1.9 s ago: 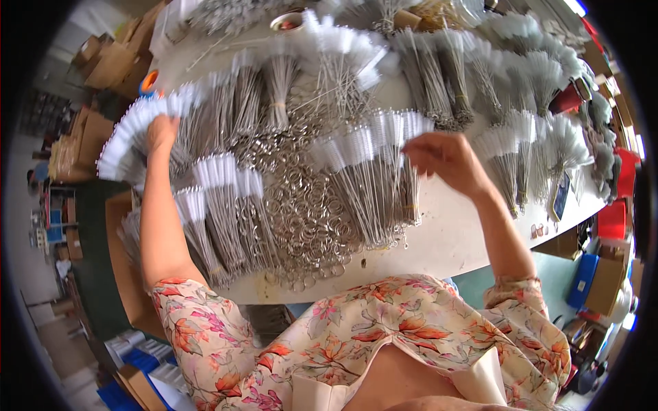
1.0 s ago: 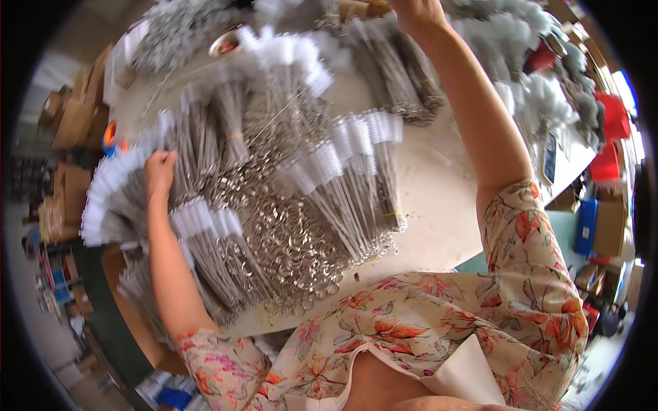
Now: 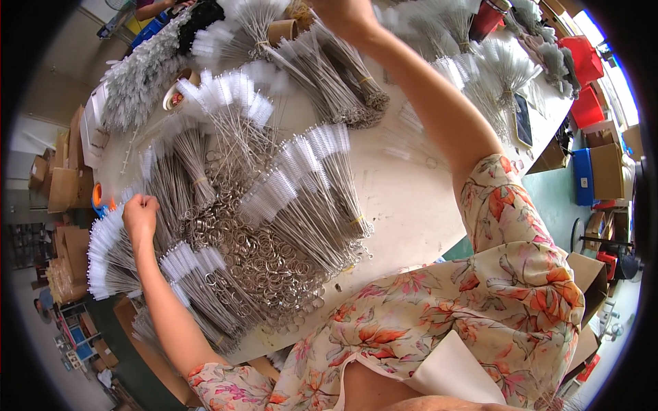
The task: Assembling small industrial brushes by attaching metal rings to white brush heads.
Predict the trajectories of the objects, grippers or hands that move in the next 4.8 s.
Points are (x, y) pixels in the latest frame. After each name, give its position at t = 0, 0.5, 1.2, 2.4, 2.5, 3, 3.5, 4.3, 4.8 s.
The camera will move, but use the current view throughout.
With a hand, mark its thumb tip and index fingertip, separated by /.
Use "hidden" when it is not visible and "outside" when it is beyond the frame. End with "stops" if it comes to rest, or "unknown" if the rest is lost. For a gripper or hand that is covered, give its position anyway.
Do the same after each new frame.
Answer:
first bunch of white wire brushes: hidden hidden (263, 182) (392, 302) (394, 307) (424, 228) (330, 303) (324, 303) (317, 312)
metal split ring: hidden hidden hidden hidden hidden hidden (270, 294) (279, 335) (279, 338)
left hand: (150, 198)/(150, 201) (134, 243)/(138, 230) (296, 213)/(294, 199) (360, 309)/(360, 309) (368, 317)/(369, 318) (266, 265)/(261, 261) (257, 296)/(260, 287) (278, 338)/(269, 328) (277, 340)/(266, 332)
right hand: outside (386, 29)/(397, 28) (280, 201)/(264, 199) (363, 302)/(373, 306) (368, 308)/(377, 315) (385, 238)/(385, 234) (295, 317)/(290, 310) (301, 340)/(296, 341) (299, 345)/(296, 344)

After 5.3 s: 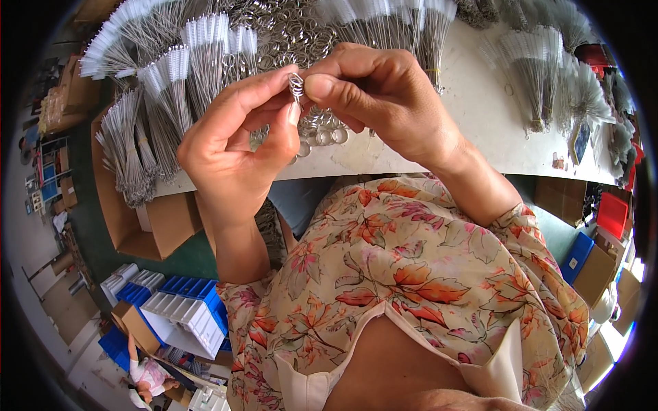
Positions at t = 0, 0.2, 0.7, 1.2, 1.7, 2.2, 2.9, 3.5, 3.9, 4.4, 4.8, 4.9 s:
first bunch of white wire brushes: (321, 91) (319, 99) (318, 117) (316, 121) (316, 127) (324, 130) (415, 140) (403, 141) stops
metal split ring: (295, 85) (292, 94) (291, 102) (291, 106) (271, 104) (301, 119) (341, 139) (329, 162) stops
left hand: (288, 107)/(282, 69) (287, 106)/(284, 68) (284, 114)/(282, 81) (282, 117)/(284, 85) (271, 115)/(261, 81) (293, 129)/(292, 96) (245, 128)/(244, 106) (148, 129)/(150, 134) (116, 108)/(117, 107) (221, 78)/(212, 84) (196, 64)/(193, 69) (170, 51)/(172, 46)
right hand: (313, 89)/(303, 96) (311, 95)/(306, 104) (314, 114)/(316, 124) (311, 119)/(312, 125) (313, 116)/(313, 124) (316, 115)/(319, 122) (368, 149)/(365, 147) (424, 35)/(422, 30) (420, 18)/(419, 17) (545, 77)/(539, 68) (518, 89)/(516, 89) (520, 88)/(516, 85)

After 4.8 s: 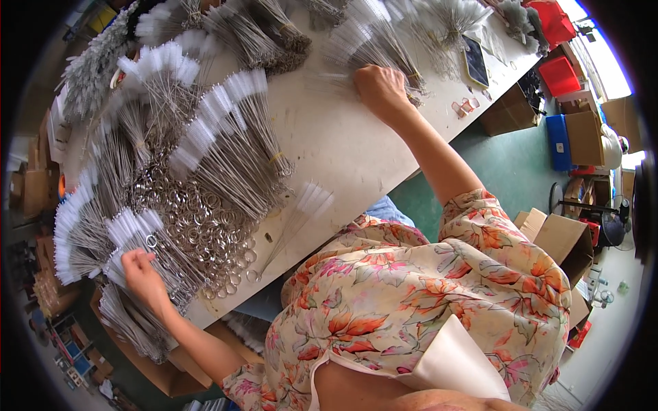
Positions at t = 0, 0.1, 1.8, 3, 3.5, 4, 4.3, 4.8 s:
first bunch of white wire brushes: (294, 226) (294, 226) (294, 226) (294, 226) (273, 234) (242, 262) stops
metal split ring: (253, 276) (253, 276) (253, 276) (253, 276) (242, 268) (220, 271) stops
second bunch of white wire brushes: hidden hidden (227, 271) (345, 206) (301, 222) (254, 257) stops
left hand: (136, 250)/(137, 253) (115, 257)/(114, 250) (187, 206)/(175, 200) (314, 260)/(297, 256) (245, 268)/(243, 272) (218, 274)/(213, 263) (221, 275)/(213, 261) (219, 272)/(209, 258)
right hand: (367, 85)/(367, 86) (368, 82)/(364, 82) (209, 159)/(206, 173) (326, 236)/(328, 232) (270, 248)/(266, 245) (240, 264)/(246, 264) stops

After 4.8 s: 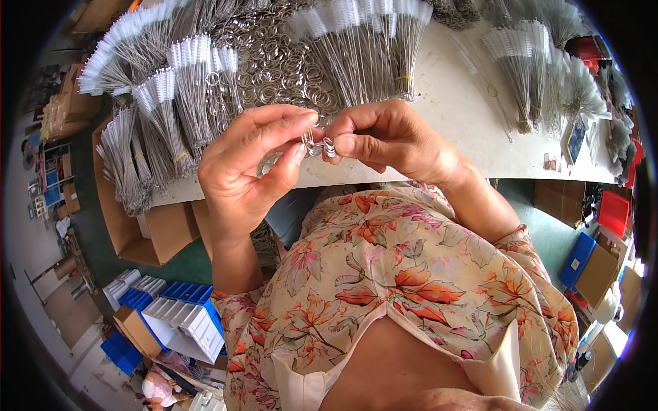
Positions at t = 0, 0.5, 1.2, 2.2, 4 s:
first bunch of white wire brushes: (339, 146) (331, 130) (304, 116) (234, 142) (266, 190)
metal split ring: (309, 140) (296, 100) (269, 94) (197, 87) hidden
second bunch of white wire brushes: (353, 150) (334, 130) (312, 118) (247, 135) (269, 186)
left hand: (299, 143)/(308, 115) (290, 118)/(275, 76) (245, 82)/(264, 74) (170, 84)/(197, 68) (277, 204)/(281, 200)
right hand: (337, 145)/(331, 157) (314, 99)/(309, 108) (311, 97)/(308, 104) (244, 107)/(247, 89) (303, 200)/(301, 195)

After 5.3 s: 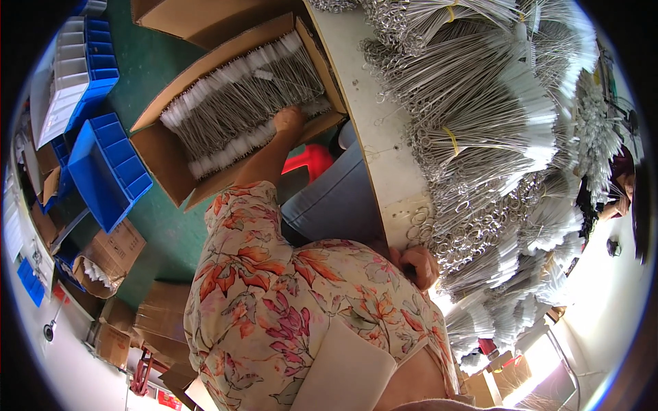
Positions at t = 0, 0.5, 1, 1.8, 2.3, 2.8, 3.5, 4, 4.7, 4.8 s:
left hand: (301, 115)/(296, 114) (309, 85)/(307, 85) (298, 80)/(297, 88) (296, 73)/(291, 79) (325, 75)/(316, 71) (219, 68)/(225, 69) (531, 62)/(529, 54) (541, 90)/(540, 81) (589, 140)/(586, 136) (596, 146)/(594, 140)
right hand: (391, 248)/(404, 258) (394, 253)/(403, 258) (391, 263)/(398, 264) (389, 288)/(392, 284) (389, 257)/(390, 252) (408, 239)/(415, 239) (540, 240)/(538, 236) (573, 280)/(568, 274) (523, 270)/(523, 267) (527, 269)/(525, 267)

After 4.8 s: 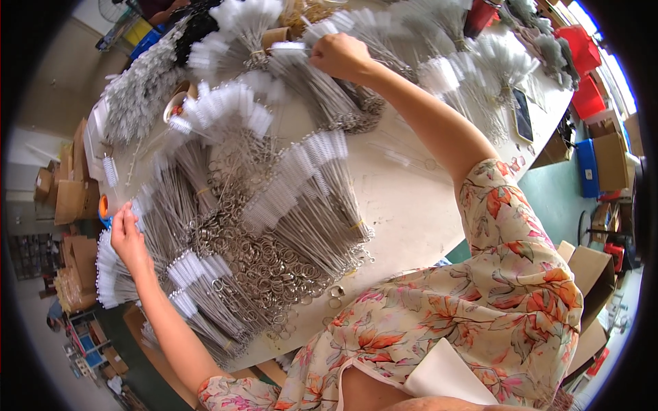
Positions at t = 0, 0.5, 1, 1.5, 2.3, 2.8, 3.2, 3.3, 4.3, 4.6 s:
third bunch of white wire brushes: (309, 49) (306, 44) (302, 39) (298, 33) (345, 32) (367, 33) (385, 2) outside (320, 253) (403, 276)
left hand: (126, 210)/(127, 202) (142, 256)/(153, 250) (157, 276)/(168, 269) (175, 289)/(186, 283) (183, 312)/(191, 304) (188, 305)/(195, 297) (189, 331)/(196, 319) (194, 335)/(202, 324) (345, 243)/(340, 239) (397, 267)/(400, 264)
right hand: (317, 59)/(320, 57) (330, 24)/(333, 35) (341, 11)/(346, 9) (305, 40)/(310, 38) (408, 45)/(422, 41) (369, 50)/(375, 41) (382, 16)/(384, 15) (377, 7)/(376, 4) (380, 242)/(346, 216) (396, 221)/(385, 230)

